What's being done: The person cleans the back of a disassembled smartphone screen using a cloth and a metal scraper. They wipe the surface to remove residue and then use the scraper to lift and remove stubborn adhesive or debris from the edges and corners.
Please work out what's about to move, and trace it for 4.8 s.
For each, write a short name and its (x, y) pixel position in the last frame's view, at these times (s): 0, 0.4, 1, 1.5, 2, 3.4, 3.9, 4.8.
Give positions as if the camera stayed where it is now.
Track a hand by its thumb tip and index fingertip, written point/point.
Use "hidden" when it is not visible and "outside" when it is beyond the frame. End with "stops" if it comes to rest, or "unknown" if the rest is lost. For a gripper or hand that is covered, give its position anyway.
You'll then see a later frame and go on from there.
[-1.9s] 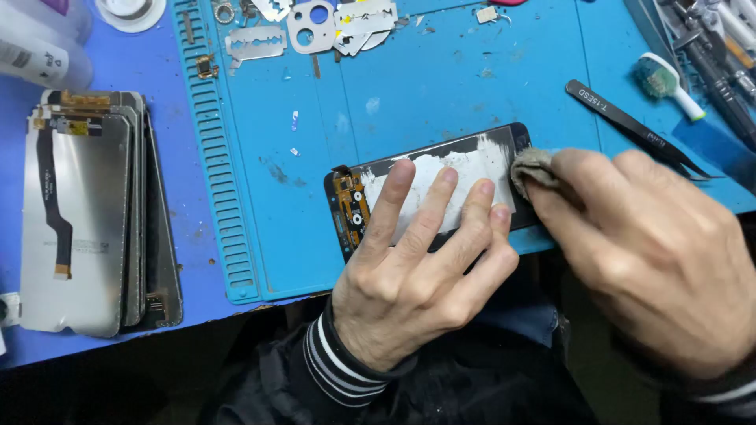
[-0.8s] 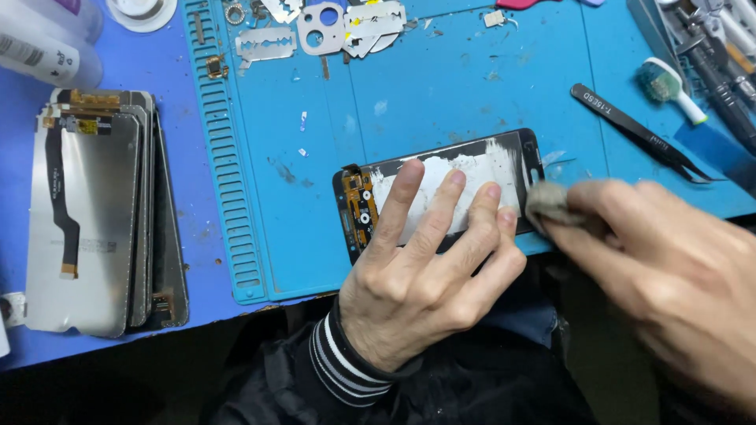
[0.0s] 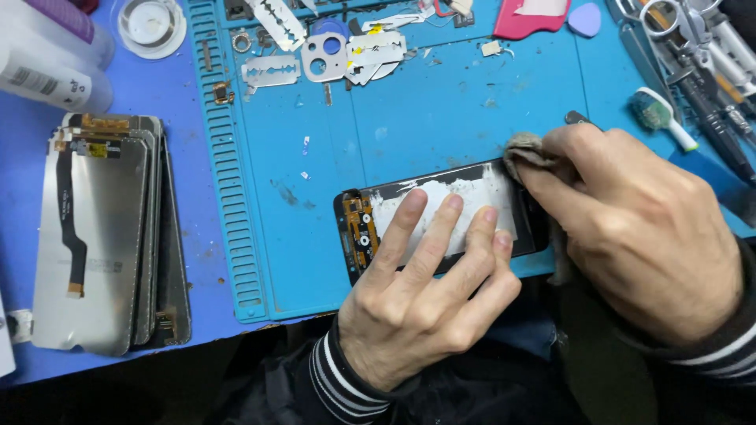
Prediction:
gray cleaning cloth: (526, 153) (544, 169) (551, 191) (557, 184) (515, 178) (529, 168) (540, 189) (573, 226)
black phone screen with white residue: (441, 221) (438, 222) (434, 221) (419, 230) (409, 229) (428, 228) (430, 229) (431, 235)
left hand: (505, 240)/(496, 254) (509, 238)/(491, 257) (501, 236)/(485, 255) (489, 246)/(484, 253) (476, 240)/(484, 233) (514, 248)/(505, 237) (515, 245)/(505, 246) (513, 251)/(503, 249)
right hand: (556, 173)/(517, 153) (594, 213)/(531, 172) (606, 243)/(537, 200) (554, 208)/(556, 185) (543, 191)/(514, 173) (545, 189)/(528, 174) (560, 207)/(537, 193) (560, 242)/(568, 223)

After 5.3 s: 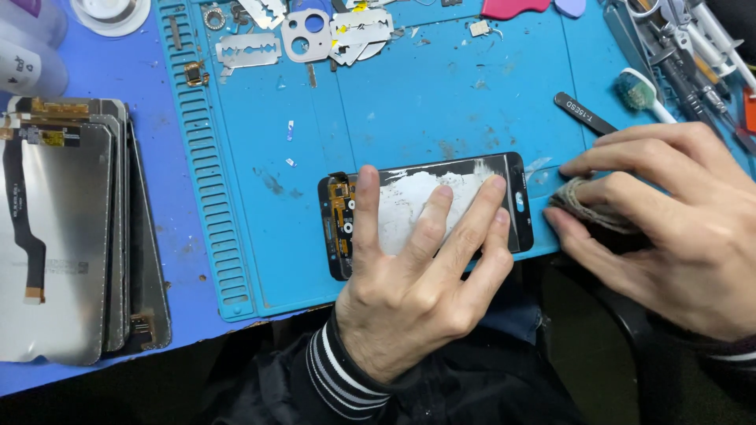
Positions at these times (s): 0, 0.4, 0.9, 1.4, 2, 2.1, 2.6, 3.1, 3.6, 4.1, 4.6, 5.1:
gray cleaning cloth: (587, 204) (623, 204) (603, 219) (560, 222) (539, 183) (542, 194) (535, 200) (526, 193) (528, 194) (529, 181) (527, 181) (543, 186)
left hand: (508, 223)/(496, 228) (505, 221)/(492, 237) (501, 228)/(492, 232) (505, 228)/(492, 236) (501, 226)/(492, 231) (501, 224)/(491, 233) (498, 223)/(485, 237) (496, 221)/(485, 235) (489, 220)/(482, 224) (498, 217)/(480, 231) (496, 216)/(480, 235) (501, 218)/(484, 238)
right hand: (546, 204)/(575, 199) (614, 221)/(634, 204) (559, 217)/(608, 226) (532, 229)/(550, 209) (521, 178)/(538, 165) (561, 182)/(532, 169) (568, 216)/(541, 191) (552, 241)/(538, 199) (552, 237)/(541, 206) (551, 222)/(537, 187) (547, 226)/(541, 191) (555, 233)/(561, 208)

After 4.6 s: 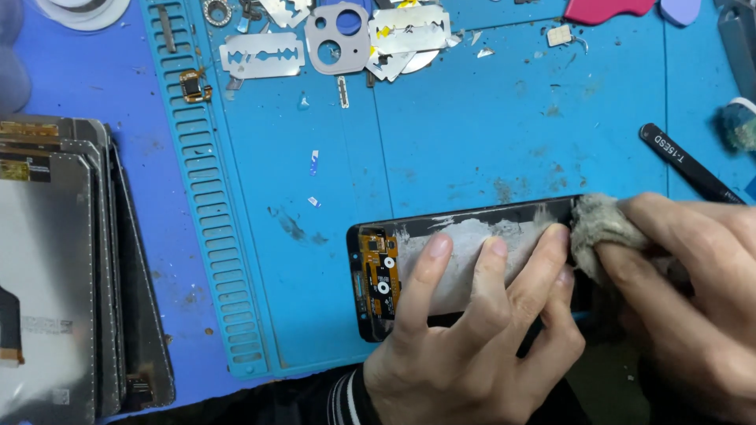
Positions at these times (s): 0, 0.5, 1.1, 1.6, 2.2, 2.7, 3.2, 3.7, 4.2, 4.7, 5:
gray cleaning cloth: (600, 229) (616, 235) (607, 237) (596, 230) (605, 259) (647, 308) (619, 311) (609, 280) (607, 298) (598, 296) (603, 314)
black phone screen with white residue: (472, 268) (478, 266) (478, 272) (478, 274) (488, 274) (483, 277) (482, 269) (479, 264) (481, 267) stops
left hand: (573, 285)/(547, 300) (579, 287)/(552, 304) (579, 292)/(552, 300) (587, 296)/(561, 303) (581, 315)/(562, 304) (578, 296)/(565, 289) (581, 286)/(555, 300) (580, 283)/(552, 306) (572, 281)/(544, 292) (581, 290)/(556, 282) (578, 289)/(558, 283)
right hand: (619, 287)/(615, 243) (623, 293)/(633, 264) (623, 275)/(620, 255) (619, 272)/(601, 228) (632, 331)/(607, 260) (652, 329)/(618, 300) (641, 367)/(626, 314) (628, 352)/(614, 284) (628, 379)/(615, 311) (629, 347)/(610, 301) (629, 365)/(627, 324)

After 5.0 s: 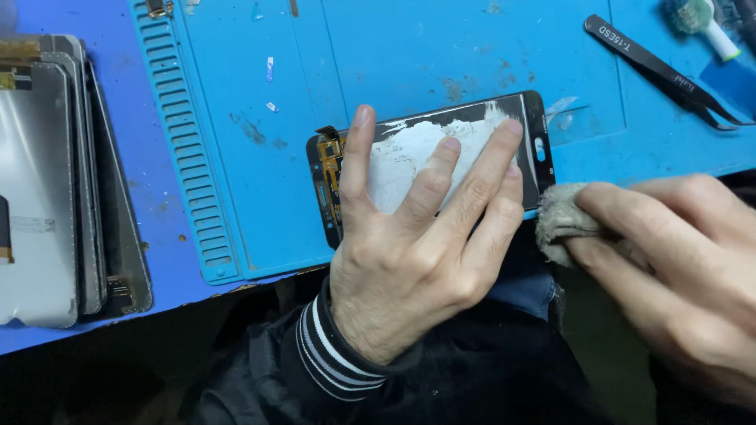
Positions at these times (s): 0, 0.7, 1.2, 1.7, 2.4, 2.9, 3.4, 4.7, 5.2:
gray cleaning cloth: (563, 217) (564, 193) (610, 204) (563, 143) (569, 149) (566, 143) (559, 146) (583, 203) (553, 171)
black phone screen with white residue: (431, 171) (439, 167) (435, 158) (424, 153) (422, 147) (423, 147) (420, 146) (440, 165) (422, 164)
left hand: (519, 175)/(504, 179) (520, 177)/(519, 178) (495, 163)/(510, 153) (502, 160)/(508, 147) (505, 147)/(493, 143) (500, 157)/(503, 136) (501, 156)/(503, 136) (513, 177)/(520, 176) (515, 176)/(503, 188)
right hand: (589, 261)/(589, 225) (602, 253)/(587, 207) (612, 221)/(594, 215) (589, 161)/(565, 143) (586, 152)/(575, 164) (590, 146)/(572, 163) (586, 144)/(552, 157) (586, 230)/(596, 216) (562, 216)/(561, 177)

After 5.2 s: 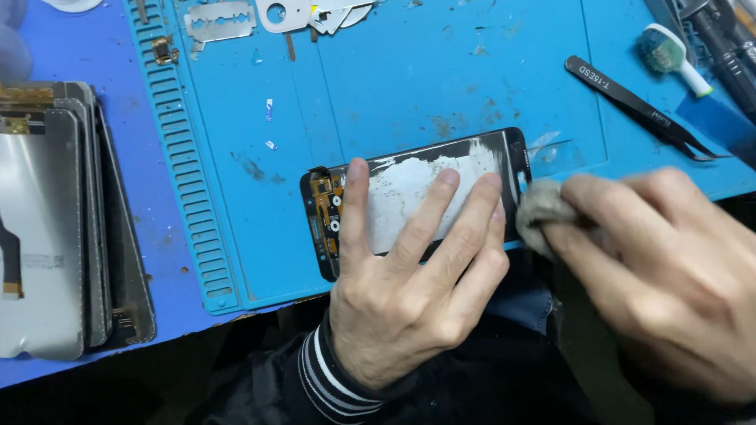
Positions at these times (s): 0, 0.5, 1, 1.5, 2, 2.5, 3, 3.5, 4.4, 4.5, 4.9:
gray cleaning cloth: (542, 210) (543, 187) (536, 187) (537, 189) (533, 199) (540, 213) (548, 226) (575, 240) (537, 152) (552, 168) (541, 149)
left hand: (505, 219)/(494, 228) (497, 211)/(486, 229) (501, 211)/(478, 244) (505, 217)/(486, 242) (507, 216)/(491, 234) (512, 216)/(500, 228) (517, 223)/(503, 231) (512, 216)/(507, 220) (508, 223)/(494, 242) (508, 219)/(492, 238) (500, 215)/(480, 246)
right hand: (551, 255)/(550, 215) (579, 223)/(550, 195) (561, 242)/(545, 195) (565, 244)/(543, 200) (556, 260)/(538, 209) (560, 269)/(548, 220) (567, 265)/(559, 230) (598, 295)/(574, 253) (576, 162)/(540, 163) (582, 170)/(563, 188) (567, 161)/(544, 168)

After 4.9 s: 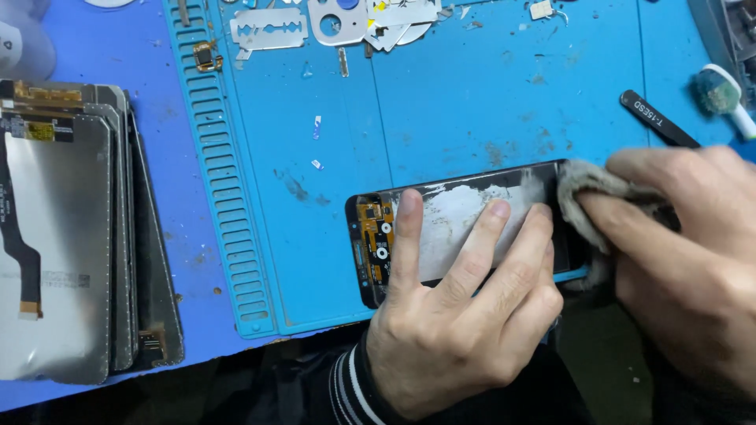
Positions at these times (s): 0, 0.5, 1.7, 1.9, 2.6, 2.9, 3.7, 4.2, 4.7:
gray cleaning cloth: (586, 185) (587, 206) (578, 202) (569, 183) (573, 185) (568, 183) (628, 193) (592, 187) (578, 187)
left hand: (557, 255)/(531, 282) (570, 263)/(545, 270) (566, 255)/(548, 264) (567, 257)/(549, 261) (559, 250)/(539, 272) (555, 251)/(541, 264) (550, 248)/(523, 281) stops
right hand: (613, 200)/(587, 205) (624, 247)/(588, 222) (606, 233)/(570, 211) (582, 199)/(565, 191) (595, 236)/(577, 200) (594, 234)/(581, 184) (589, 199)/(611, 193) (607, 207)/(581, 194) (603, 244)/(579, 194)

